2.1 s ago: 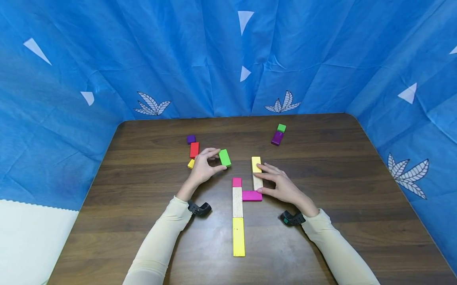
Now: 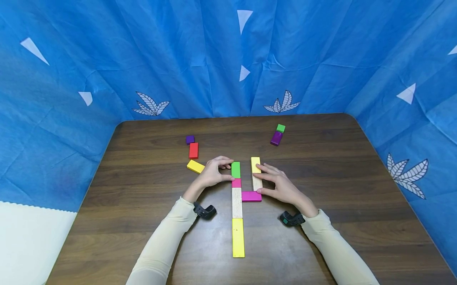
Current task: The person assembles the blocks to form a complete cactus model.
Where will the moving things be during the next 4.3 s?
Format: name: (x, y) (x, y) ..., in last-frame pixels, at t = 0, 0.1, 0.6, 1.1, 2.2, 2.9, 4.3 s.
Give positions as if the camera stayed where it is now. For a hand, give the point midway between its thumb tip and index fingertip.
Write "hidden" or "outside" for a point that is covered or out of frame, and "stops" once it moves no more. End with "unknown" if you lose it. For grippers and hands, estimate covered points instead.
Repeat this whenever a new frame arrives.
left hand: (234, 170) (234, 170) (232, 169) (236, 189) (238, 193) (237, 193) unknown

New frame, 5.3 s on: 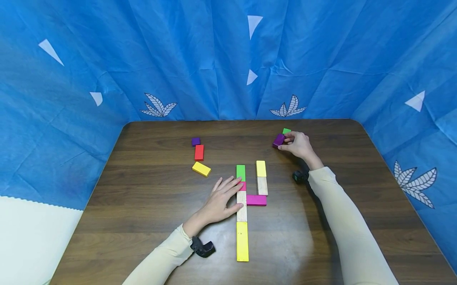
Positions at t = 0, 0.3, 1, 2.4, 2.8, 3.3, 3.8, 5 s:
purple rectangular block: (278, 141) (267, 140) (244, 153) (240, 157) stops
right hand: (283, 141) (271, 141) (247, 153) (244, 158) (244, 157) (260, 141) (292, 127) (291, 132)

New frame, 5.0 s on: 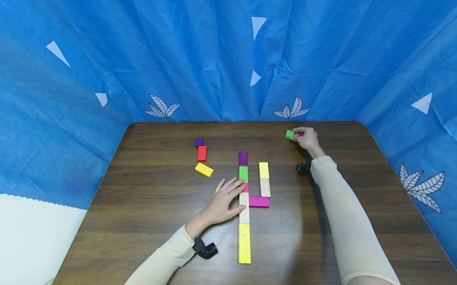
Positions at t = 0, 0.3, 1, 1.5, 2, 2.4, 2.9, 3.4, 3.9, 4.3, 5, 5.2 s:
small green cube: (289, 135) (283, 134) (257, 137) (248, 141) (244, 146) stops
right hand: (294, 133) (287, 132) (260, 136) (251, 140) (247, 145) (246, 147) (247, 148) (247, 147) (258, 144) (264, 157) (265, 182) (265, 187)

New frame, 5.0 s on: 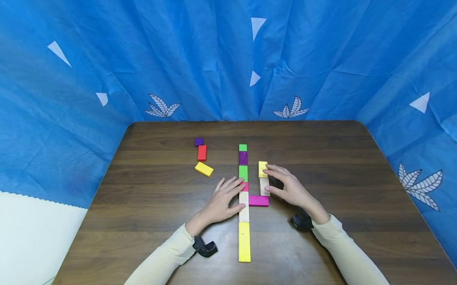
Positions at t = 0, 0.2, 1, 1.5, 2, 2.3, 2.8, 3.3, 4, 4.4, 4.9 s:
yellow rectangular block: (204, 169) (204, 169) (204, 169) (204, 169) (204, 169) (204, 169) (204, 169) (204, 168) (207, 171) (211, 172) (213, 174)

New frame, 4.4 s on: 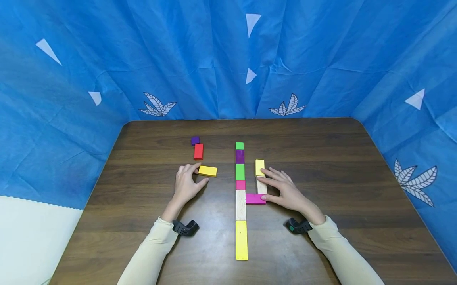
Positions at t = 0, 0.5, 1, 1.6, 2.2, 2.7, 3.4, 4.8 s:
yellow rectangular block: (208, 171) (210, 173) (212, 173) (224, 175) stops
left hand: (203, 173) (202, 174) (204, 175) (216, 176) (219, 177) (220, 178) (220, 177) (195, 151)

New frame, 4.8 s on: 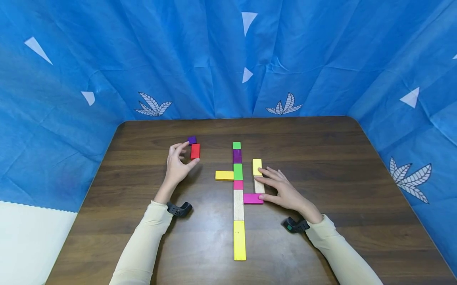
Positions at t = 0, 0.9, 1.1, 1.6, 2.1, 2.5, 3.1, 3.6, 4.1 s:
red rectangular block: (195, 151) (195, 151) (196, 152) (197, 153) (197, 153) (207, 156) (215, 161) (216, 162) (218, 163)
left hand: (192, 151) (193, 152) (194, 152) (193, 153) (193, 154) (203, 157) (210, 162) (213, 164) (214, 164)

